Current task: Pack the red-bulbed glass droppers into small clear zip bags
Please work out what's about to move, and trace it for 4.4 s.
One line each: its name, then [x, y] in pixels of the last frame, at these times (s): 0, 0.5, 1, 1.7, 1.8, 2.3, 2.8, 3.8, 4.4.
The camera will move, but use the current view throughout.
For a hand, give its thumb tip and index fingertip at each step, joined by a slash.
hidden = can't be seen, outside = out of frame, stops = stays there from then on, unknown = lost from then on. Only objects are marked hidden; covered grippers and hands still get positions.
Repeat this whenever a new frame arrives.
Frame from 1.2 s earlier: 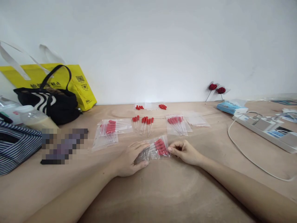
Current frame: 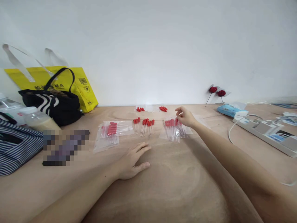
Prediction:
clear zip bag: [200, 121] [195, 122] [187, 119] [162, 163] [161, 163] [162, 160] [163, 159] [161, 151] [160, 150]
left hand: [149, 164]/[152, 149] [148, 164]/[152, 149] [149, 154]/[151, 144] [148, 145]/[150, 143] [145, 153]/[146, 153] [142, 161]/[149, 161] [145, 166]/[153, 162] [137, 138]/[139, 137] [136, 122]/[134, 122]
right hand: [179, 118]/[176, 112] [193, 123]/[199, 123] [190, 121]/[192, 122] [165, 167]/[158, 151] [164, 166]/[158, 151] [165, 160]/[160, 147] [165, 160]/[161, 148] [156, 170]/[151, 144] [156, 171]/[151, 144]

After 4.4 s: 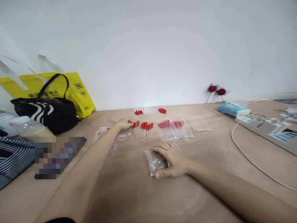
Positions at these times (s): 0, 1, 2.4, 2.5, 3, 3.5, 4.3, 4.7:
red-bulbed glass dropper: [133, 129] [133, 157] [154, 164] stops
red-bulbed glass dropper: hidden [135, 131] [135, 131] [135, 131] [135, 131] [137, 130] [125, 153] [143, 158]
left hand: [135, 126]/[132, 126] [124, 151]/[120, 151] [142, 163]/[142, 164] [144, 163]/[141, 164] [133, 128]/[133, 128] [137, 117]/[136, 117] [118, 145]/[116, 143] [135, 157]/[133, 155]
right hand: [156, 181]/[150, 151] [155, 180]/[151, 150] [171, 176]/[162, 151] [170, 176]/[163, 151] [171, 176]/[163, 153] stops

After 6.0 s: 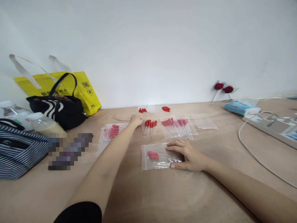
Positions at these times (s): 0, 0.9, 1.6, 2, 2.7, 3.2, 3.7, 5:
red-bulbed glass dropper: [142, 125] [133, 152] [154, 162] [158, 162] [158, 162] [158, 162] [158, 162] hidden
red-bulbed glass dropper: hidden [145, 128] [145, 128] [145, 128] [146, 127] [133, 133] [132, 146] [156, 152]
left hand: [143, 120]/[142, 118] [128, 147]/[125, 145] [146, 163]/[150, 163] [147, 159]/[145, 160] [153, 120]/[151, 120] [128, 121]/[127, 125] [122, 142]/[122, 143] [147, 151]/[147, 149]

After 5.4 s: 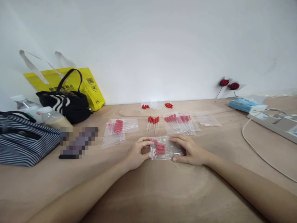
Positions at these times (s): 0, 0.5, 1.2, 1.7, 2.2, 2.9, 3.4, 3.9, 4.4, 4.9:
red-bulbed glass dropper: [148, 124] [148, 124] [148, 124] [148, 124] [148, 124] [148, 124] [148, 124] [143, 131] [134, 144] [140, 145]
left hand: [155, 153]/[158, 146] [153, 154]/[157, 148] [149, 154]/[151, 145] [155, 153]/[151, 148] [153, 156]/[152, 142] [151, 156]/[153, 148] [151, 121]/[148, 120] unknown
right hand: [174, 161]/[169, 142] [174, 161]/[169, 140] [174, 161]/[169, 141] [172, 162]/[169, 145] [176, 139]/[177, 141] [176, 139]/[175, 140] [174, 144]/[174, 145] stops

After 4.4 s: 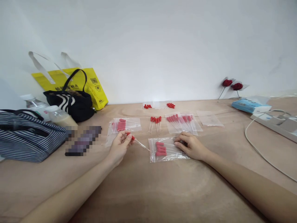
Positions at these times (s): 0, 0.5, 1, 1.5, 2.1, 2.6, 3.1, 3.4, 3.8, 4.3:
clear zip bag: [168, 149] [168, 149] [168, 149] [169, 149] [169, 148] [169, 150] [168, 151] [140, 130] [128, 125] [127, 125]
red-bulbed glass dropper: [138, 142] [143, 143] [154, 147] [164, 148] hidden hidden hidden hidden hidden hidden
left hand: [134, 135]/[130, 133] [138, 140]/[134, 140] [149, 150]/[150, 147] [156, 149]/[155, 150] [158, 152]/[158, 154] [150, 146]/[148, 144] [162, 147]/[153, 145] [132, 125]/[127, 125] [119, 123]/[117, 115] [127, 126]/[127, 124]

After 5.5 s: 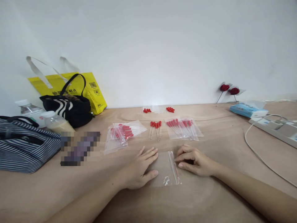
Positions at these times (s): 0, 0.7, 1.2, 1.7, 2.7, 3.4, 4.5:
clear zip bag: [162, 169] [162, 165] [160, 159] [160, 159] [162, 158] [163, 157] [163, 155]
red-bulbed glass dropper: [160, 128] [160, 128] [160, 128] [162, 135] [166, 152] [162, 155] [162, 155]
red-bulbed glass dropper: [158, 130] [158, 130] [158, 130] [158, 130] [158, 130] [158, 130] [187, 141]
left hand: [158, 174]/[162, 155] [160, 177]/[161, 154] [158, 173]/[159, 151] [158, 172]/[159, 151] [158, 167]/[159, 148] [154, 167]/[157, 155] [152, 166]/[157, 154]
right hand: [180, 167]/[174, 165] [183, 198]/[165, 176] [165, 126]/[167, 130] unknown

